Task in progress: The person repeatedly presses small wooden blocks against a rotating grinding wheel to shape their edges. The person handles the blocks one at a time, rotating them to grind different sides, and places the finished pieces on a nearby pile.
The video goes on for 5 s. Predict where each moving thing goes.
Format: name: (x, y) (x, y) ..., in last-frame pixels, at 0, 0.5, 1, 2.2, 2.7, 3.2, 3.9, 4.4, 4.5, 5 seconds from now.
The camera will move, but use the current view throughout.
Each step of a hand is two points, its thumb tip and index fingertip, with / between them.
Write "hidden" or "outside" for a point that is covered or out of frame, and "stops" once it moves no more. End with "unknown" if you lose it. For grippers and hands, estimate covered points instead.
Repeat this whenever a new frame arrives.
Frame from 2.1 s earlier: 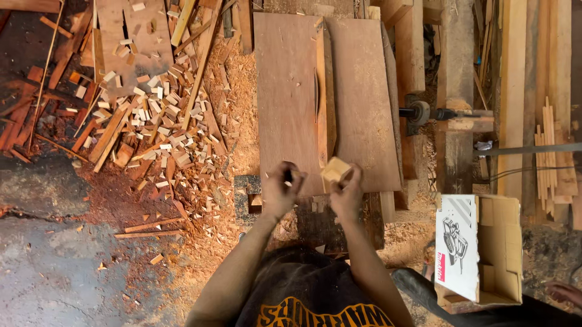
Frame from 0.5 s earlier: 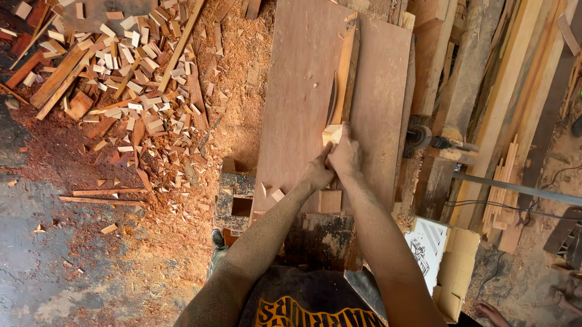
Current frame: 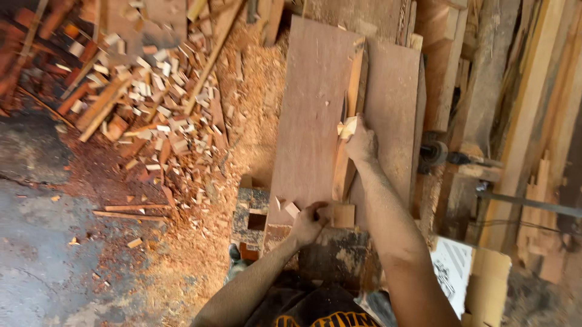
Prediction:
pale wooden block: (348, 128) (338, 222) (389, 262) hidden hidden hidden hidden hidden hidden hidden
orange-brown wooden block: (343, 215) (343, 215) (343, 215) (348, 217) (341, 217) (343, 201) (340, 200) (348, 177) (351, 167) (355, 140)
left hand: (325, 215)/(324, 202) (334, 216)/(329, 210) (357, 259)/(356, 251) (345, 229)/(337, 204) (326, 215)/(326, 211) (324, 207)/(327, 197) (331, 201)/(329, 195) (341, 210)/(336, 181) (345, 200)/(340, 171) (298, 198)/(293, 179)
right hand: (349, 136)/(361, 111) (342, 234)/(356, 214) (389, 277)/(404, 256) (349, 235)/(358, 221) (342, 232)/(355, 205) (357, 212)/(345, 199) (346, 214)/(357, 184) (351, 189)/(362, 163) (354, 181)/(366, 155) (360, 151)/(370, 126)

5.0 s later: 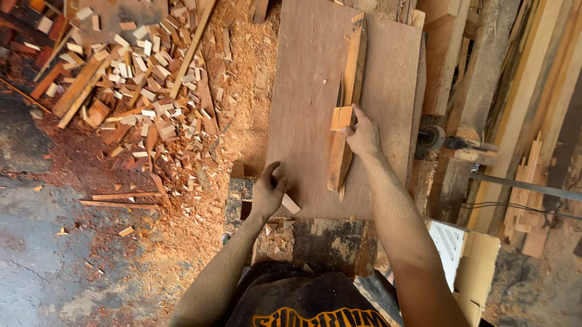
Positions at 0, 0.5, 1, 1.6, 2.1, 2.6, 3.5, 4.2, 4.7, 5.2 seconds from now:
orange-brown wooden block: (342, 119) (336, 174) (335, 217) (340, 156) (345, 132) (351, 125) (325, 228) (336, 147) (339, 133) (322, 200)
left hand: (284, 180)/(278, 161) (311, 193)/(312, 189) (332, 201)/(337, 192) (332, 193)/(325, 163) (329, 184)/(322, 163) (292, 215)/(287, 199) (320, 209)/(324, 204) (335, 180)/(334, 153) (314, 218)/(311, 200) (312, 193)/(316, 184)
right hand: (347, 131)/(357, 104) (334, 187)/(351, 165) (345, 225)/(341, 191) (342, 167)/(353, 142) (349, 141)/(359, 116) (354, 131)/(361, 109) (332, 234)/(337, 206) (339, 157)/(351, 133) (339, 136)/(351, 113) (330, 216)/(340, 203)

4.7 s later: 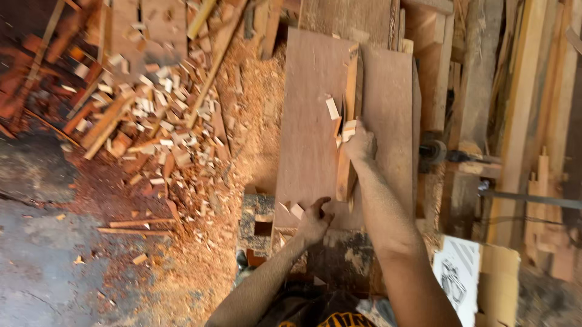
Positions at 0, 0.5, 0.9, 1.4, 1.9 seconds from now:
orange-brown wooden block: (349, 131) (337, 188) (344, 203) (338, 154) (346, 130)
left hand: (330, 212)/(326, 197) (327, 188)/(330, 180) (333, 196)/(337, 190) (343, 188)/(336, 163) (336, 221)/(336, 199)
right hand: (349, 136)/(360, 114) (345, 209)/(355, 196) (352, 215)/(354, 187) (343, 168)/(349, 143) (344, 139)/(355, 117)

